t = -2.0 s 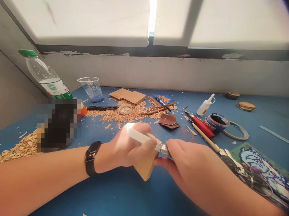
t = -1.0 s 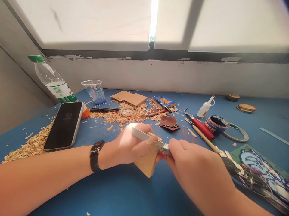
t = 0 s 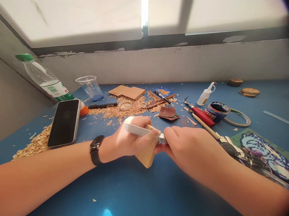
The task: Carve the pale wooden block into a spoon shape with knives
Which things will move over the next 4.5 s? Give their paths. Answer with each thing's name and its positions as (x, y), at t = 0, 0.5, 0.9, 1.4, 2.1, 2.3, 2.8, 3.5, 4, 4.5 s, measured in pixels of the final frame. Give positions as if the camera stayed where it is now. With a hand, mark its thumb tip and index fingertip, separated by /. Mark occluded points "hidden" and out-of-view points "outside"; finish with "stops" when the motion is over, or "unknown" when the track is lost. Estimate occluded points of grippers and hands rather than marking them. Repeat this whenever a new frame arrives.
snap-off utility knife: (161, 137) (165, 129) (160, 138) (163, 133) (160, 136) (160, 134) (163, 135) (161, 133) (162, 133) (162, 137)
left hand: (156, 131)/(147, 136) (156, 124)/(148, 134) (153, 130)/(145, 133) (155, 126)/(147, 133) (150, 135)/(144, 134) (148, 135)/(143, 134) (150, 135)/(143, 133) (147, 135)/(142, 133) (151, 133)/(144, 134) (150, 136)/(145, 135)
right hand: (164, 142)/(173, 147) (158, 136)/(176, 140) (160, 140)/(173, 146) (170, 134)/(176, 143) (158, 138)/(171, 141) (159, 137)/(173, 142) (162, 135)/(177, 144) (164, 134)/(175, 140) (157, 138)/(174, 140) (157, 141)/(173, 144)

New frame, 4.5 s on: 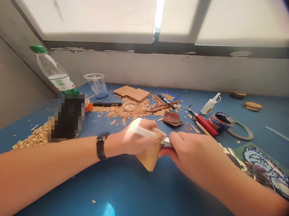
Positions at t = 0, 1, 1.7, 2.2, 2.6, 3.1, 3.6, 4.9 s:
snap-off utility knife: (167, 142) (167, 143) (166, 142) (167, 143) (167, 143) (168, 142) (167, 140) (167, 148)
left hand: (155, 140)/(149, 138) (156, 136)/(151, 140) (158, 131)/(154, 136) unknown
right hand: (162, 145)/(177, 150) (161, 149)/(176, 153) (161, 146)/(177, 151) (163, 146)/(177, 152) (161, 147)/(178, 153) (167, 144)/(179, 154) (160, 148)/(178, 153) (171, 149)/(180, 165)

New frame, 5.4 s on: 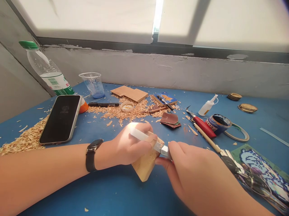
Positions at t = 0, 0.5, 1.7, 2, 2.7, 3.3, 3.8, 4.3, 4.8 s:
pale wooden block: (146, 161) (146, 162) (145, 159) (143, 167) (145, 159) (145, 164) (145, 169) (143, 174) (144, 175)
snap-off utility knife: (165, 151) (166, 152) (166, 146) (162, 154) (167, 145) (166, 148) (162, 157) (166, 155) (168, 156)
left hand: (153, 139)/(146, 143) (156, 136)/(147, 144) (158, 138)/(151, 145) (155, 147)/(148, 146) (159, 137)/(150, 145) (155, 142)/(148, 147) (156, 151)/(151, 149) (159, 148)/(150, 153) (165, 150)/(149, 152)
right hand: (164, 155)/(175, 168) (162, 155)/(177, 168) (166, 146)/(178, 159) (160, 153)/(174, 165) (168, 145)/(181, 160) (160, 150)/(179, 157) (159, 158)/(173, 169) (155, 166)/(178, 169) (158, 167)/(181, 170)

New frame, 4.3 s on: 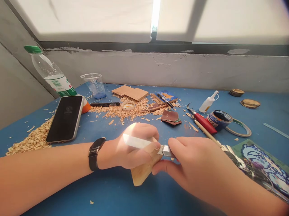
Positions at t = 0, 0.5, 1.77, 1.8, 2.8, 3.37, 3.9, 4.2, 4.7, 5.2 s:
pale wooden block: (144, 168) (145, 169) (142, 164) (142, 165) (142, 166) (148, 159) (143, 156) (144, 152) (154, 151) (153, 158)
snap-off utility knife: (166, 150) (168, 151) (166, 151) (167, 151) (170, 150) (166, 162) (176, 127) (196, 120) (166, 143) (168, 148)
left hand: (159, 144)/(150, 148) (165, 145)/(150, 148) (164, 180)/(148, 151) (164, 180)/(149, 151) (165, 167)/(148, 150) (168, 180)/(153, 150) (163, 161)/(150, 144) (162, 154)/(152, 136) (168, 156)/(155, 134) (171, 156)/(159, 143)
right hand: (156, 161)/(177, 163) (158, 162)/(181, 164) (164, 160)/(180, 169) (162, 163)/(180, 168) (163, 157)/(183, 166) (168, 168)/(178, 178) (172, 134)/(181, 144) (175, 130)/(183, 131) (166, 149)/(170, 154) (166, 152)/(178, 159)

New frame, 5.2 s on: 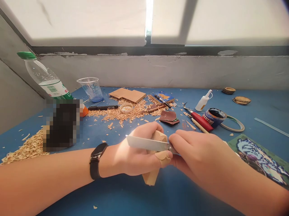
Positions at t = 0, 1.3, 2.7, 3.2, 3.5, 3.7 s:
pale wooden block: (155, 158) (153, 136) hidden (156, 126) (154, 127) (152, 129)
snap-off utility knife: (169, 147) (176, 120) (161, 137) (162, 135) (161, 135) (157, 136)
left hand: (172, 154)/(160, 142) (159, 122)/(152, 121) unknown
right hand: (167, 150)/(178, 157) (172, 133)/(190, 140) (173, 137)/(169, 139) (174, 139)/(172, 141) (175, 139)/(168, 137) (174, 138)/(167, 137)

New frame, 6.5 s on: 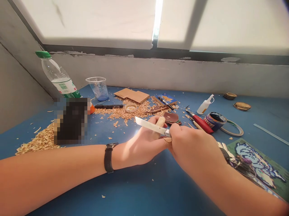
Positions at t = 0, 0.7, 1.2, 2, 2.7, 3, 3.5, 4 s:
pale wooden block: (158, 127) (161, 128) (161, 131) (162, 136) (158, 127) (159, 128) (160, 129) (161, 130)
snap-off utility knife: (166, 133) (166, 134) (168, 129) (167, 146) (167, 135) (169, 135) (167, 133) (166, 141)
right hand: (179, 139)/(178, 141) (182, 139)/(178, 140) (175, 137)/(176, 138) (177, 146)/(179, 150) (178, 139)/(179, 142) (180, 141)/(181, 144) (181, 138)/(179, 140) (175, 144)/(177, 147)

